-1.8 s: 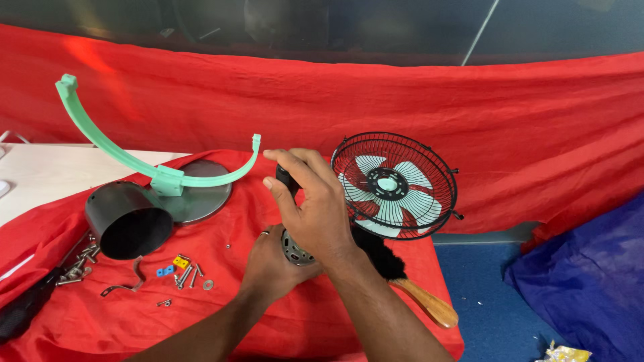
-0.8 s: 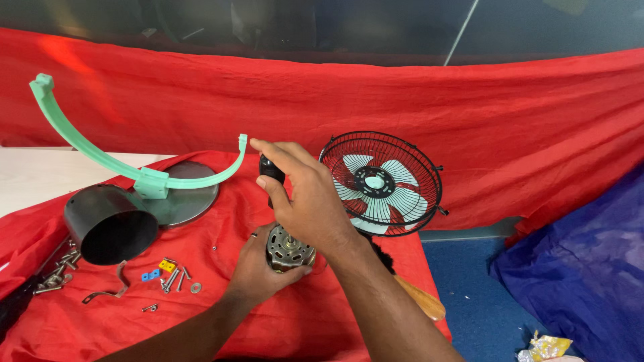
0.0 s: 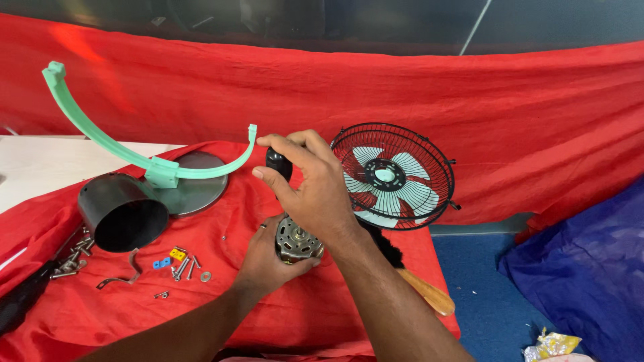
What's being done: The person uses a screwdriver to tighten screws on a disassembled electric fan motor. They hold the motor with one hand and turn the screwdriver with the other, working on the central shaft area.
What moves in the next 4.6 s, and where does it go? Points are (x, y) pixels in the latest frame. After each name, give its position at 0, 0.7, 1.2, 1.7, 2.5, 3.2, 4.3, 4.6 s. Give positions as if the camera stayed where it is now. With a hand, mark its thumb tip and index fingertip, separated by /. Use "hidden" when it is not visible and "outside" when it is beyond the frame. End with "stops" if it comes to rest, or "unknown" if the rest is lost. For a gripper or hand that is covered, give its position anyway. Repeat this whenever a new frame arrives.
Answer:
black-handled screwdriver: (280, 175) (278, 173) (280, 172) (285, 171) (294, 167) (288, 172) (290, 171) (294, 170)
right hand: (261, 173)/(264, 142) (258, 168)/(260, 136) (264, 162)/(253, 129) (276, 157)/(270, 122) (279, 152)/(283, 120) (271, 158)/(272, 123) (278, 147)/(275, 117) (277, 149)/(283, 131)

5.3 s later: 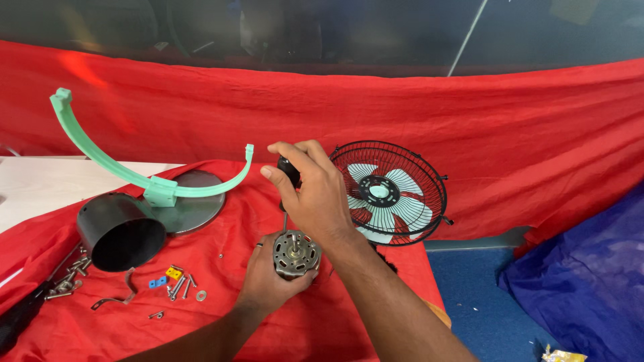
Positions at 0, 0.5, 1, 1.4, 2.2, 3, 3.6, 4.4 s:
right hand: (269, 172)/(275, 150) (270, 173)/(270, 148) (269, 176)/(260, 147) (277, 166)/(277, 144) (280, 175)/(278, 143) (273, 173)/(274, 141) (278, 172)/(277, 135) (272, 171)/(278, 144)

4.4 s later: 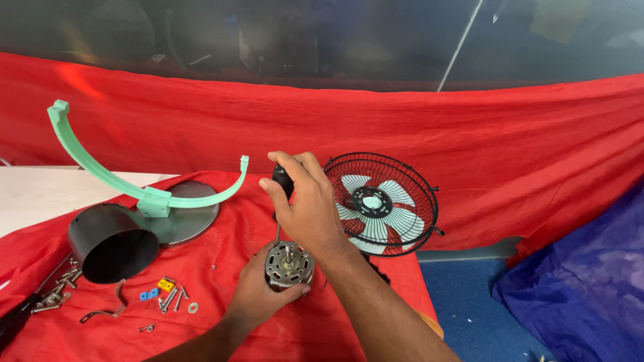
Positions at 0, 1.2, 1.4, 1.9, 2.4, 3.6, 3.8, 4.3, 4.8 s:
right hand: (266, 182)/(272, 156) (267, 177)/(273, 153) (269, 178)/(268, 145) (273, 176)/(273, 142) (266, 176)/(265, 143) (278, 175)/(279, 145) (274, 177)/(274, 147) (274, 174)/(274, 145) (279, 172)/(277, 149)

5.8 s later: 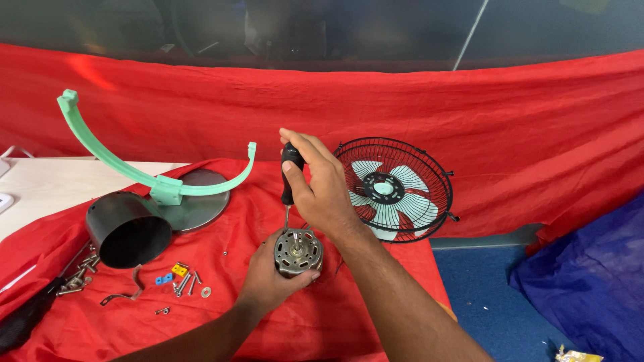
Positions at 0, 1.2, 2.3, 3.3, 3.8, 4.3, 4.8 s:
right hand: (288, 166)/(284, 132) (274, 164)/(281, 143) (274, 161)/(283, 140) (283, 158)/(280, 128) (272, 159)/(281, 139) (269, 161)/(277, 138) (283, 154)/(277, 132)

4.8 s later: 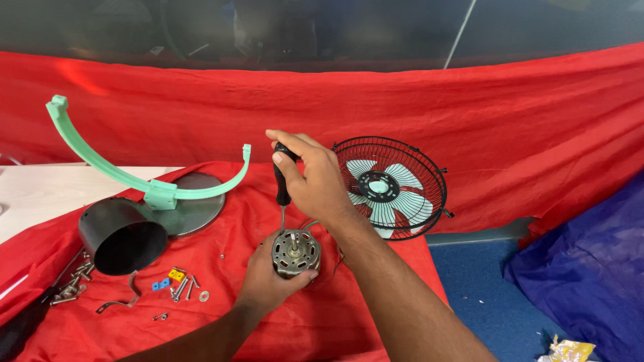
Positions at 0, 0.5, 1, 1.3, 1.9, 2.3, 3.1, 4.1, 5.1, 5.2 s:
right hand: (279, 156)/(272, 134) (269, 160)/(275, 141) (267, 168)/(260, 145) (266, 162)/(272, 146) (278, 163)/(273, 137) (275, 162)/(277, 136) (274, 161)/(271, 137) (282, 158)/(269, 133) (278, 159)/(268, 136) (276, 161)/(266, 136)

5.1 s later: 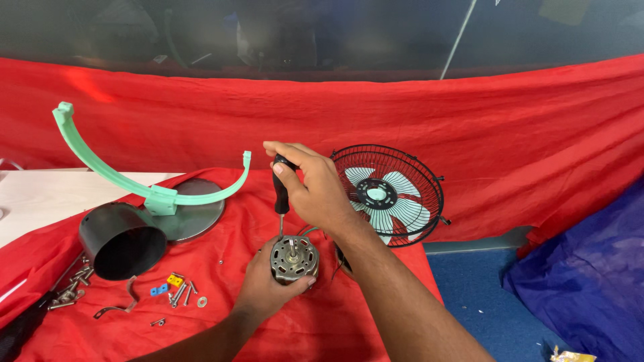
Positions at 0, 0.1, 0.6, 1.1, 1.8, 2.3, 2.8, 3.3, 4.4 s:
right hand: (278, 165)/(269, 143) (276, 167)/(267, 143) (275, 170)/(270, 139) (270, 175)/(271, 148) (273, 174)/(269, 146) (278, 174)/(272, 145) (270, 180)/(268, 155) (269, 182)/(257, 147) (261, 187)/(271, 155)

